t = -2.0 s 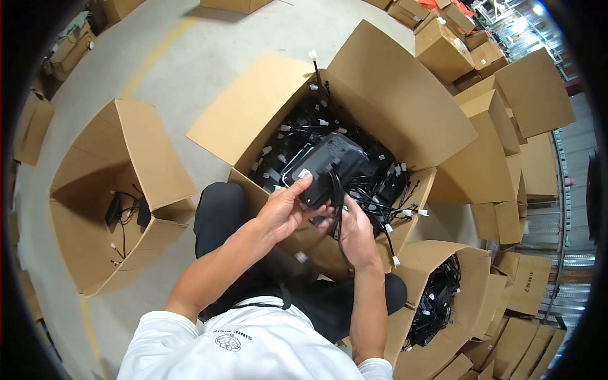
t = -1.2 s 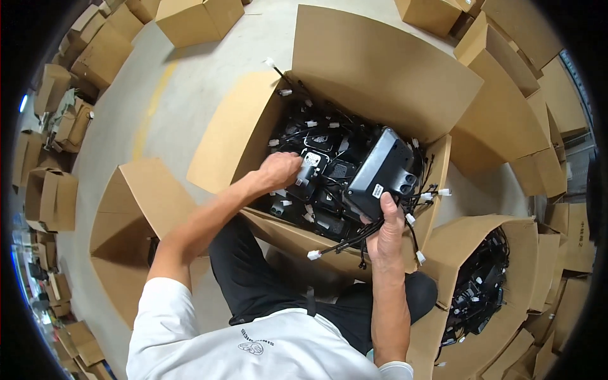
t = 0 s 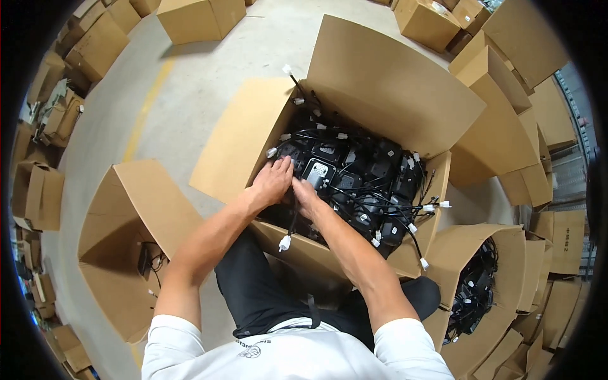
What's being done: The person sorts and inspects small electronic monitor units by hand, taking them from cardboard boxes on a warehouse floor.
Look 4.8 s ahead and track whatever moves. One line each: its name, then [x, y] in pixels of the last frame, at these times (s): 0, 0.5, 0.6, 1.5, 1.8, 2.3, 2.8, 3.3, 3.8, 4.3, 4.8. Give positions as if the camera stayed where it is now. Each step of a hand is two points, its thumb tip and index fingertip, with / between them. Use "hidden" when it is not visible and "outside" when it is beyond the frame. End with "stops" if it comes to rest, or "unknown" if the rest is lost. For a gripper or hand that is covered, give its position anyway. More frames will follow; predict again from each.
black monitor unit with cables: [288, 193] [306, 194] [313, 194] hidden hidden hidden hidden hidden hidden hidden hidden
black monitor unit with cables: hidden hidden hidden hidden hidden [505, 279] [453, 306] [398, 256] [374, 264] [380, 279] [367, 253]
left hand: [284, 188]/[292, 163] [282, 198]/[283, 172] [284, 196]/[281, 173] [289, 202]/[283, 192] [291, 204]/[285, 195] [329, 215]/[327, 196] [431, 258]/[435, 231] [356, 242]/[370, 231] [325, 242]/[351, 238] [341, 278]/[354, 251] [352, 255]/[337, 216]
right hand: [287, 172]/[283, 178] [325, 188]/[323, 182] [336, 182]/[335, 177] [475, 272]/[493, 268] [473, 267]/[481, 260] [518, 277]/[513, 282] [504, 262]/[488, 266] [472, 207]/[459, 216] [456, 215]/[446, 202] [416, 266]/[400, 259] [403, 262]/[410, 236]

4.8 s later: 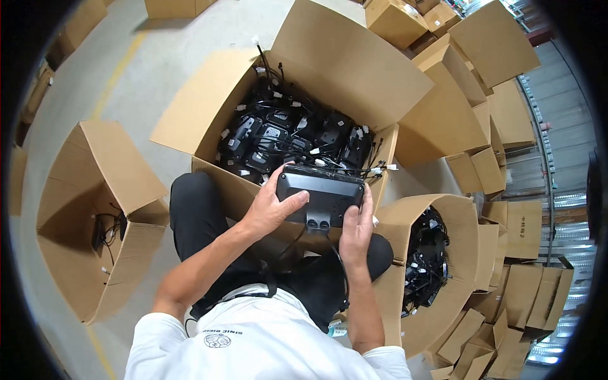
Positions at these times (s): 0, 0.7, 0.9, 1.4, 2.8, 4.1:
black monitor unit with cables: [320, 196] [316, 197] [318, 214] [341, 156] [259, 165] [244, 166]
left hand: [305, 192]/[291, 162] [300, 199]/[292, 183] [304, 233]/[301, 195] [319, 161]/[332, 151] [238, 80]/[229, 71] [246, 147]/[243, 143]
right hand: [356, 203]/[361, 186] [356, 198]/[355, 190] [374, 218]/[359, 197] [383, 151]/[359, 146] [283, 153]/[276, 165] [393, 239]/[395, 237]

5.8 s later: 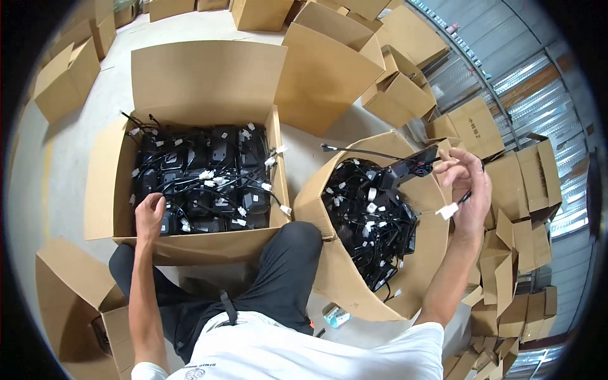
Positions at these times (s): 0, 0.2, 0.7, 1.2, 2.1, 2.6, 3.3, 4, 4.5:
black monitor unit with cables: [407, 169] [401, 175] [191, 223] [183, 251] [228, 246] [191, 222] [222, 270] [218, 221] [215, 222]
left hand: [166, 199]/[164, 197] [214, 190]/[219, 190] [182, 188]/[208, 179] [174, 249]/[186, 240] [222, 253]/[232, 233] [185, 232]/[202, 216] [176, 253]/[201, 252] [144, 177]/[145, 175] [157, 189]/[152, 179]
right hand: [476, 160]/[448, 151] [489, 175]/[448, 160] [392, 183]/[364, 189] [323, 218]/[326, 211] [226, 234]/[222, 202] [238, 234]/[242, 229] [227, 264]/[244, 236] [225, 211]/[232, 215] [223, 218]/[227, 222]

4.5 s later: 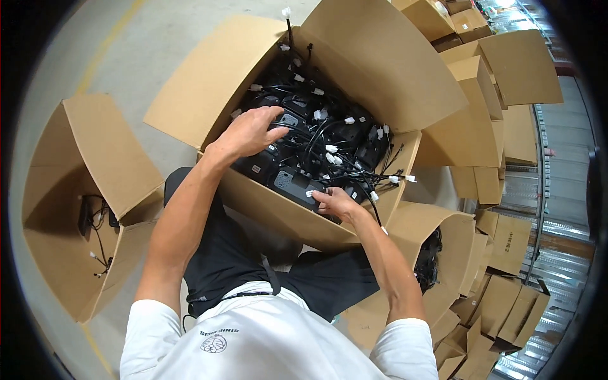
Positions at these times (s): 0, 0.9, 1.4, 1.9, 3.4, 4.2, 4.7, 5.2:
black monitor unit with cables: hidden hidden hidden [441, 285] [370, 265] [355, 235] [411, 222] [370, 221]
left hand: [286, 129]/[280, 112] [264, 137]/[259, 126] [265, 136]/[259, 126] [261, 137]/[257, 127] [363, 214]/[365, 221] [343, 203]/[339, 197] [328, 179]/[335, 167] [325, 172]/[336, 187]
right hand: [314, 191]/[312, 195] [408, 251]/[408, 262] [384, 257]/[381, 263] [470, 282]/[461, 277] [399, 261]/[409, 248] [434, 200]/[444, 183] [399, 236]/[410, 214] [421, 222]/[396, 193]

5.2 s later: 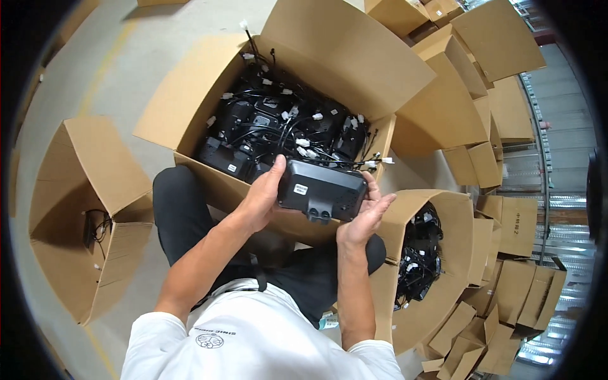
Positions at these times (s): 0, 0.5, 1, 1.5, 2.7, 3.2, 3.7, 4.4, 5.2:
black monitor unit with cables: [321, 191] [345, 164] [338, 169] [318, 200] [314, 208] [320, 205] stops
left hand: [284, 157]/[302, 174] [317, 190]/[323, 138] [315, 165]/[308, 148] [321, 190]/[301, 185] [302, 210]/[289, 198] [348, 175]/[355, 167] [358, 156]/[355, 148] [240, 115]/[231, 90] [264, 167]/[259, 156]
right hand: [395, 197]/[365, 172] [422, 150]/[378, 136] [360, 169]/[368, 150] [374, 169]/[383, 161] [398, 195]/[399, 186] [397, 201]/[397, 193] [377, 197]/[378, 190] [355, 189]/[361, 177] [394, 244]/[396, 248]

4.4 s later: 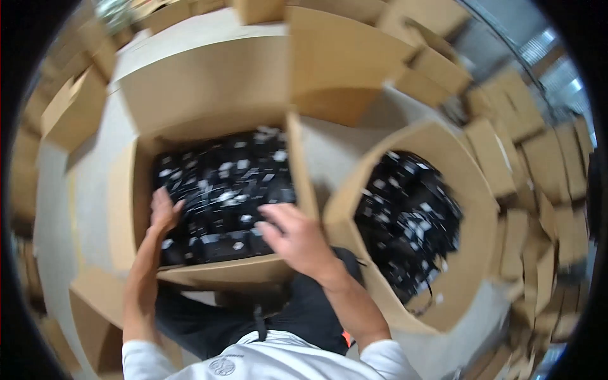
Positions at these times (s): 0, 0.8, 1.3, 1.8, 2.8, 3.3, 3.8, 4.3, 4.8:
black monitor unit with cables: hidden hidden [424, 257] [219, 233] [279, 253] [264, 262] [259, 252] [263, 285] [241, 287]
left hand: [182, 201]/[163, 186] [211, 238]/[205, 230] [288, 241]/[279, 208] [218, 237]/[212, 221] [267, 261]/[278, 240] [256, 304]/[254, 263] [235, 266]/[222, 229] [248, 306]/[226, 287] [229, 316]/[220, 282]
right hand: [263, 227]/[265, 210] [396, 220]/[401, 222] [496, 197]/[479, 213] [401, 208]/[407, 207] [303, 266]/[308, 253] [275, 294]/[285, 274] [309, 249]/[285, 239] [312, 271]/[297, 261] [255, 270]/[246, 227]

